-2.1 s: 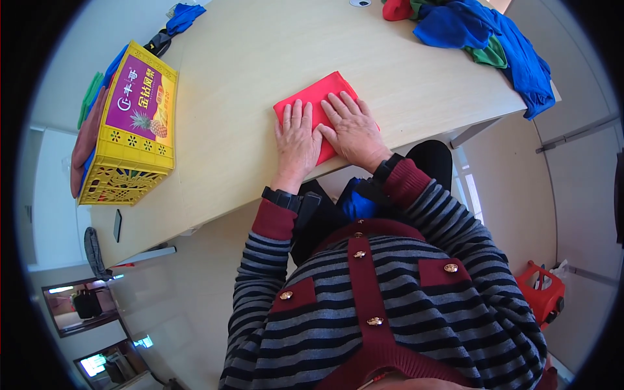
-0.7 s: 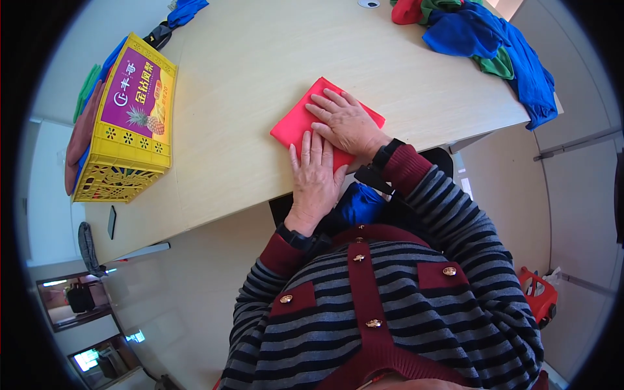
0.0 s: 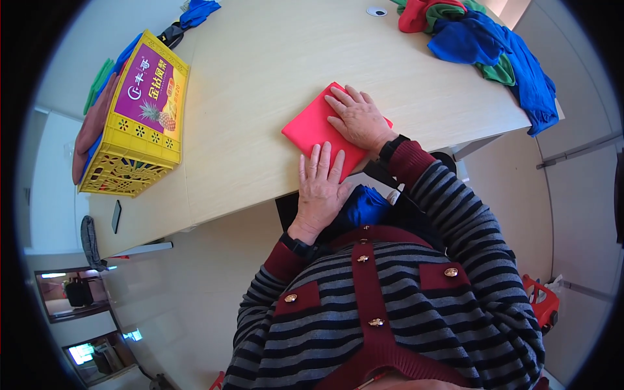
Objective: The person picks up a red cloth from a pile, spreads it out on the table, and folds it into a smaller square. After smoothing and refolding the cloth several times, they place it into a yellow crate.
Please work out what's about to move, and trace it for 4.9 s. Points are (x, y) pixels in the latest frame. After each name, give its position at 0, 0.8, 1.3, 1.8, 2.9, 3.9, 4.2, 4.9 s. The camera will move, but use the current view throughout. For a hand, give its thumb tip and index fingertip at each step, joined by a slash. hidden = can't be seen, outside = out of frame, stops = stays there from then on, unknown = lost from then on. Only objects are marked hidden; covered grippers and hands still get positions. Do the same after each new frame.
left hand: (348, 181)/(340, 150) (339, 163)/(325, 141) (349, 128)/(331, 103) (349, 127)/(326, 102) (332, 123)/(312, 103) unknown
right hand: (331, 119)/(329, 96) (334, 125)/(334, 102) (335, 133)/(340, 104) (339, 118)/(351, 91) (332, 125)/(336, 97) unknown

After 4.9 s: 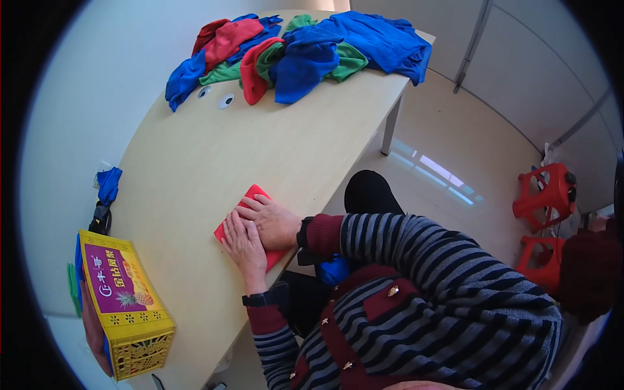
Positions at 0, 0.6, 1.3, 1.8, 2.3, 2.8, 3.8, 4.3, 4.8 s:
left hand: (251, 223)/(233, 213) (246, 227)/(227, 218) (251, 243)/(227, 234) (251, 246)/(228, 237) (256, 233)/(236, 222) (259, 267)/(252, 255) (258, 254)/(232, 247) unknown
right hand: (249, 237)/(236, 217) (245, 237)/(232, 215) (249, 239)/(239, 214) (250, 240)/(239, 215) (250, 238)/(237, 215) (253, 245)/(244, 217) (244, 246)/(230, 226) (252, 216)/(243, 198) (250, 222)/(239, 201)

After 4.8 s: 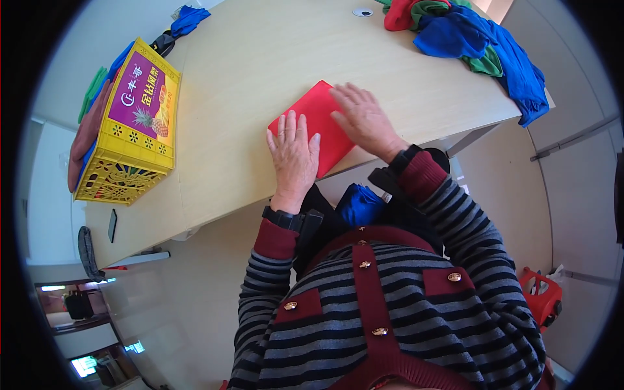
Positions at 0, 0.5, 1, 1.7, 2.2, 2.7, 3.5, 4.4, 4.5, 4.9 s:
left hand: (318, 138)/(298, 117) (329, 142)/(306, 117) (330, 141)/(305, 117) (327, 145)/(302, 126) (333, 164)/(316, 143) (334, 126)/(313, 106) (328, 122)/(303, 102) (339, 135)/(315, 110) (342, 136)/(319, 110) unknown
right hand: (335, 113)/(336, 90) (309, 125)/(309, 101) (321, 109)/(327, 85) (345, 129)/(344, 115) (331, 126)/(331, 109) (322, 132)/(322, 105) (322, 122)/(329, 93) (326, 130)/(334, 101) stops

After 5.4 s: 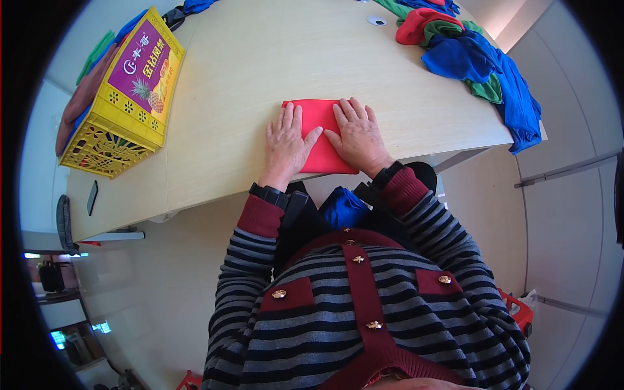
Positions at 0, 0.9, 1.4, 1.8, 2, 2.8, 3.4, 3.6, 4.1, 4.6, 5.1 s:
red cloth: (320, 136) (316, 136) (277, 127) (214, 112) (212, 112) (220, 165) (218, 173) (219, 166) (176, 31) (112, 29) (132, 24)
left hand: (317, 129)/(295, 106) (347, 144)/(329, 111) (324, 149)/(306, 114) (248, 128)/(234, 102) (245, 126)/(229, 105) (230, 202)/(220, 181) (202, 191)/(206, 187) (194, 178)/(201, 172) (160, 19)/(166, 21) (114, 37)/(115, 33) (118, 44)/(121, 37)
right hand: (328, 130)/(336, 103) (346, 120)/(351, 98) (363, 131)/(365, 112) (362, 138)/(366, 118) (362, 138)/(365, 118) (361, 140)/(362, 119) (350, 148)/(346, 127) (334, 149)/(328, 129) (313, 175)/(310, 139) (319, 185)/(312, 148) (324, 182)/(314, 149)

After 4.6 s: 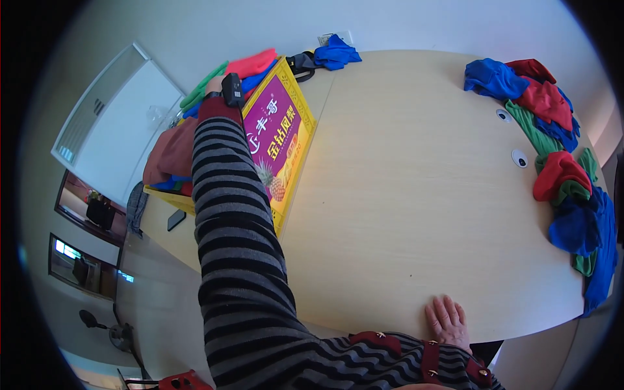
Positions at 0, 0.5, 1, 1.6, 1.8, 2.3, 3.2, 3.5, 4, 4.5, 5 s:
red cloth: (251, 64) (275, 68) (297, 70) (264, 76) stops
red cloth: (556, 173) (556, 173) (556, 173) (556, 173) (556, 173) (560, 173) (473, 268) (473, 268) (473, 268) (476, 263) (482, 287)
left hand: (253, 76)/(254, 69) (258, 85)/(261, 76) (264, 74)/(253, 76) (423, 253)/(423, 251) (398, 293)/(398, 292) (391, 306)/(389, 305) (392, 302)/(389, 302) (391, 307)/(387, 301) (415, 303)/(417, 293) (487, 253)/(490, 246) (497, 273)/(498, 268)
right hand: (421, 340)/(431, 306) (426, 336)/(432, 305) (429, 336)/(438, 305) (436, 326)/(442, 306) (521, 267)/(520, 263) (590, 183)/(593, 180) (480, 278)/(475, 266) (510, 269)/(510, 259) (514, 268)/(514, 255) (509, 272)/(509, 269) (511, 290)/(513, 286)

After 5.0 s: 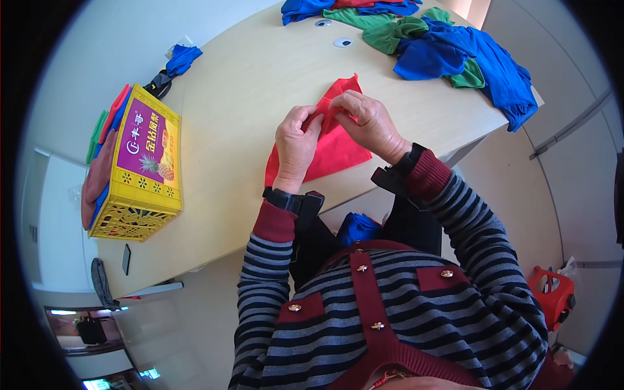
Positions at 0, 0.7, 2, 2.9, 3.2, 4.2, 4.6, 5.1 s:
red cloth: (323, 136) (321, 145) (319, 145) (284, 141) (276, 120) (266, 64) (300, 157) (305, 153)
left hand: (317, 114)/(315, 110) (318, 128)/(318, 121) (279, 210)/(274, 202) (210, 174)/(203, 170) (145, 156)/(143, 149) (169, 118)/(167, 112) (251, 220)/(253, 216) (280, 191)/(267, 172)
right hand: (339, 116)/(333, 110) (334, 122)/(326, 113) (335, 86)/(331, 81) (351, 40)/(345, 36) (377, 3)/(365, 3) (364, 18)/(360, 13) (382, 159)/(380, 155) (307, 185)/(309, 157)

